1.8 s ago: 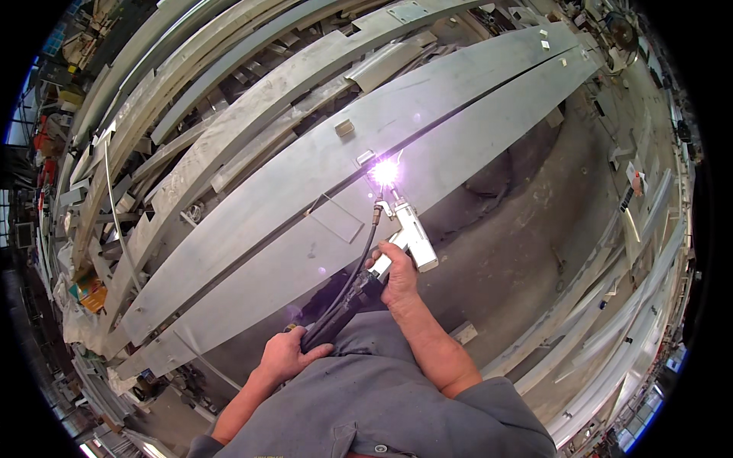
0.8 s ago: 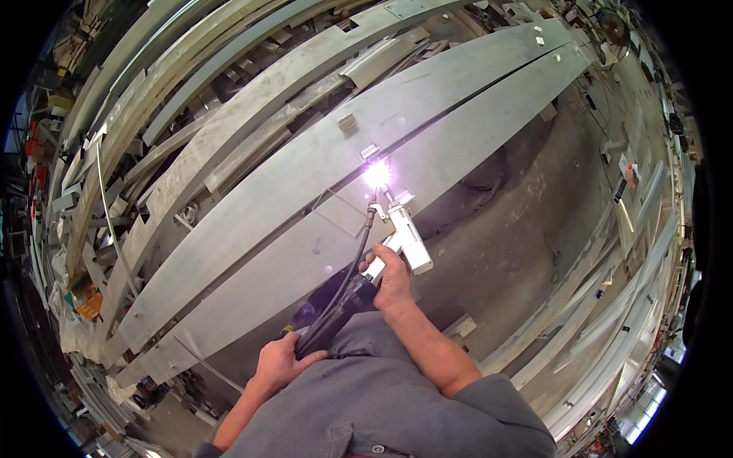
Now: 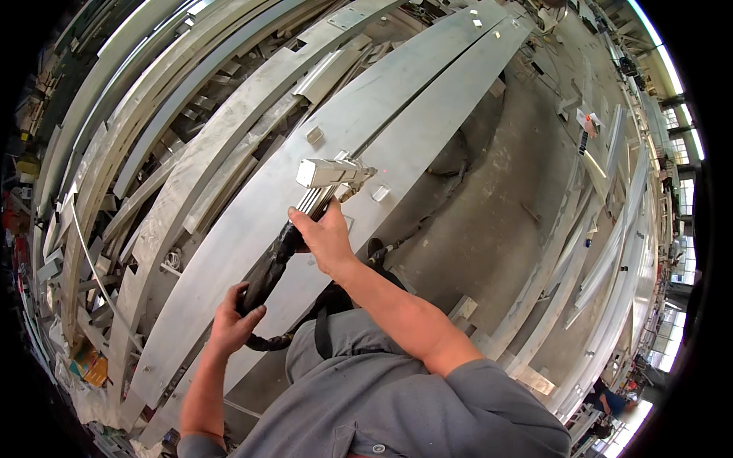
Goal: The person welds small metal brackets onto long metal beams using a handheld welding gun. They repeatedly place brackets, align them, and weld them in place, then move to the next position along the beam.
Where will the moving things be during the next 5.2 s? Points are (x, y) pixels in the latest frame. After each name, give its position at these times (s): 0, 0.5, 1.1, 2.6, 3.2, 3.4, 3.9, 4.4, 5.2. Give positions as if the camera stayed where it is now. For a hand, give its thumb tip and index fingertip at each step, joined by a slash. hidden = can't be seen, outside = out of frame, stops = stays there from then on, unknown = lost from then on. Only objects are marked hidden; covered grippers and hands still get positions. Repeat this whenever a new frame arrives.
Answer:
silver welding gun with black cable: (325, 180) (329, 185) (325, 184) (321, 191) (319, 197) (318, 198) (410, 212) (646, 258) (653, 258)
thin rectangular metal frame jig: (329, 222) (329, 222) (329, 222) (329, 222) (329, 222) (329, 222) (329, 222) (331, 225) (442, 85)
left hand: (266, 310)/(252, 289) (268, 303)/(257, 282) (267, 300)/(258, 282) (265, 308)/(255, 287) (262, 314)/(250, 293) (266, 320)/(253, 299) (331, 328)/(319, 300) (340, 244)/(330, 237) (425, 103)/(422, 104)
right hand: (293, 211)/(307, 200) (296, 213)/(312, 208) (293, 209)/(306, 213) (288, 219)/(304, 219) (285, 228)/(303, 224) (284, 232)/(301, 222) (365, 229)/(375, 226) (621, 245)/(635, 233) (637, 253)/(644, 253)

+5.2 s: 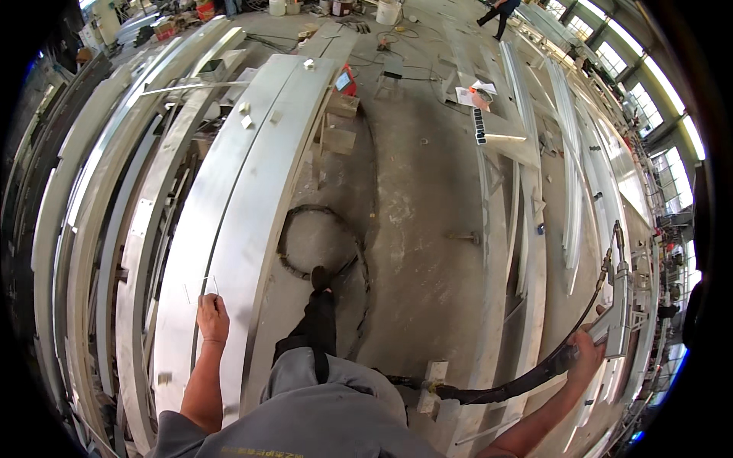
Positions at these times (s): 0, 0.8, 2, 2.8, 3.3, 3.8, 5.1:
silver welding gun with black cable: (615, 317) (636, 222) (629, 280) (458, 115) (420, 103) (396, 92) (313, 223)
thin rectangular metal frame jig: (203, 293) (224, 229) (215, 237) (221, 262) (211, 272) (232, 171) (232, 171)
left hand: (216, 300)/(215, 300) (242, 225)/(240, 228) (241, 224)/(236, 227) (241, 244)/(238, 247) (235, 243)/(229, 249) (373, 137)/(370, 137) (547, 303)/(545, 276)
right hand: (581, 332)/(599, 308) (610, 238)/(620, 232) (598, 297)/(611, 285) (447, 138)/(451, 128) (417, 118)/(420, 111) (416, 85)/(419, 79) (468, 296)/(461, 292)

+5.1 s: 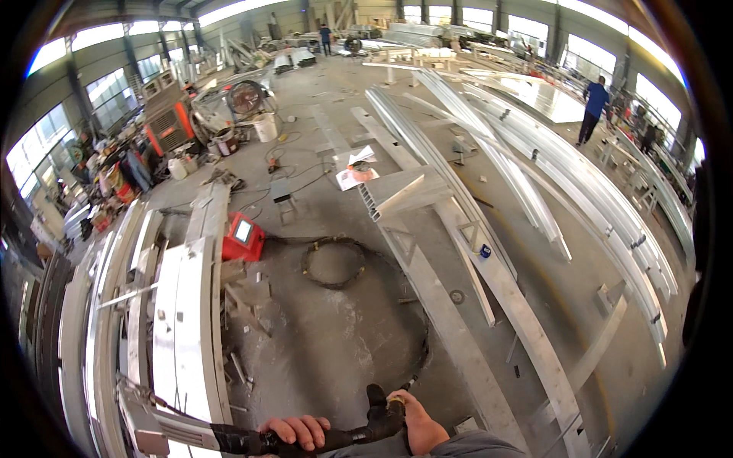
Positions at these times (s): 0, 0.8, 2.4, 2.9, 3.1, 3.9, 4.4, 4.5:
silver welding gun with black cable: (158, 424) hidden outside outside outside (328, 402) (204, 416) (188, 389)
right hand: (397, 394)/(391, 392) outside unknown

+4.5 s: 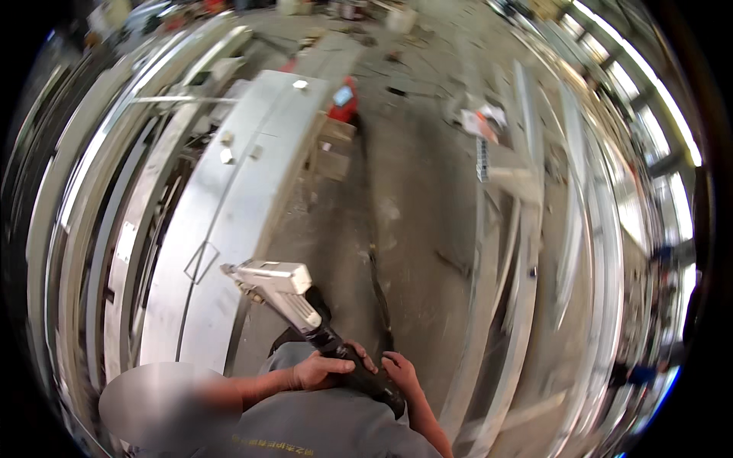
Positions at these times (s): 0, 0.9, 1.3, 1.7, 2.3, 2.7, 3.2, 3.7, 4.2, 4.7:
silver welding gun with black cable: (277, 286) (248, 139) (278, 75) (248, 86) (244, 90) (250, 86) stops
long gray metal beam: (212, 311) (212, 311) (212, 311) (212, 311) (212, 311) (212, 311) (212, 311) (240, 226) stops
left hand: (348, 367)/(361, 355) (347, 190)/(345, 178) (353, 113)/(346, 111) (307, 189)/(295, 200) (235, 256)/(204, 281) (229, 261)/(205, 278) (226, 266)/(215, 271) (228, 266)/(221, 270) (231, 268)/(225, 272) (231, 271)/(226, 274)
right hand: (384, 361)/(383, 355) (317, 173)/(307, 155) (308, 106)/(306, 93) (272, 103)/(274, 98) (284, 111)/(276, 99) (268, 169)/(253, 156) (315, 88)/(318, 93) (314, 90)/(316, 93) (318, 88)/(323, 93) (291, 84)/(294, 84)

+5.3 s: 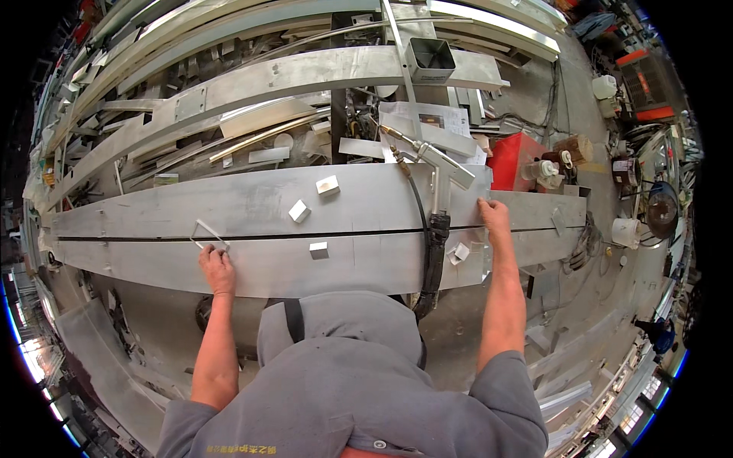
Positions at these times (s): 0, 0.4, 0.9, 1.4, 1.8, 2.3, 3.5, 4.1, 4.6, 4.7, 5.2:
thin rectangular metal frame jig: (208, 237) (211, 235) (209, 238) (255, 234) (281, 245) (359, 231) (362, 199) stops
small metal angle bracket: (318, 250) (318, 250) (318, 250) (318, 250) (327, 247) (404, 264) (395, 263) (395, 255) (395, 253) (394, 253) (364, 215)
left hand: (224, 256)/(221, 252) (222, 255)/(219, 252) (223, 255)/(220, 252) (268, 254)/(265, 250) (297, 270)/(296, 265) (359, 265)/(362, 258) (360, 227)/(356, 189) stops
right hand: (479, 198)/(479, 207) (477, 192)/(477, 202) (500, 213)/(502, 205) (417, 231)/(418, 221) (331, 254)/(329, 242) (400, 266)/(408, 254) (400, 270)/(402, 264) (399, 262)/(401, 249) (397, 258)/(398, 249) (396, 258)/(397, 250) (377, 224)/(377, 218)

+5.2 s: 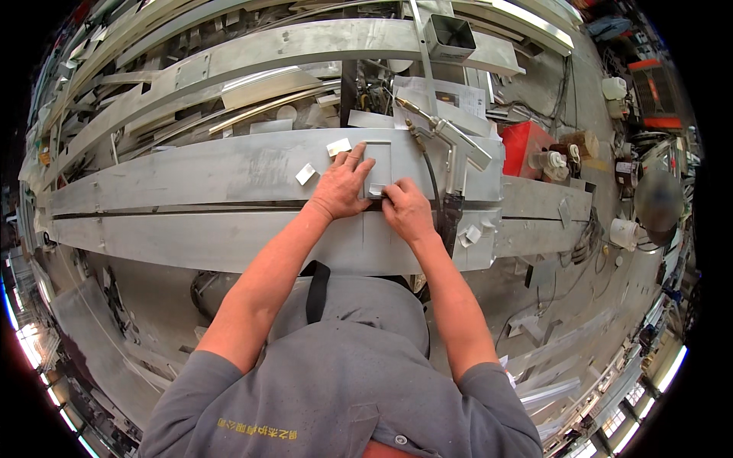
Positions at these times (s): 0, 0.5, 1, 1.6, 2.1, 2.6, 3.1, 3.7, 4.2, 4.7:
silver welding gun with black cable: (460, 149) (460, 149) (460, 149) (460, 149) (460, 149) (460, 149) (460, 149) (462, 171) (448, 240) (427, 232)
left hand: (365, 200)/(372, 161) (365, 200)/(371, 161) (366, 200)/(370, 164) (369, 201)/(372, 192) stops
right hand: (388, 201)/(389, 194) (388, 203)/(385, 195) (389, 203)/(387, 196) (398, 207)/(403, 187) (392, 204)/(390, 196) (392, 204)/(390, 196) (424, 196)/(439, 183) (449, 207)/(451, 194) (427, 267)/(433, 251) (409, 258)/(416, 239)

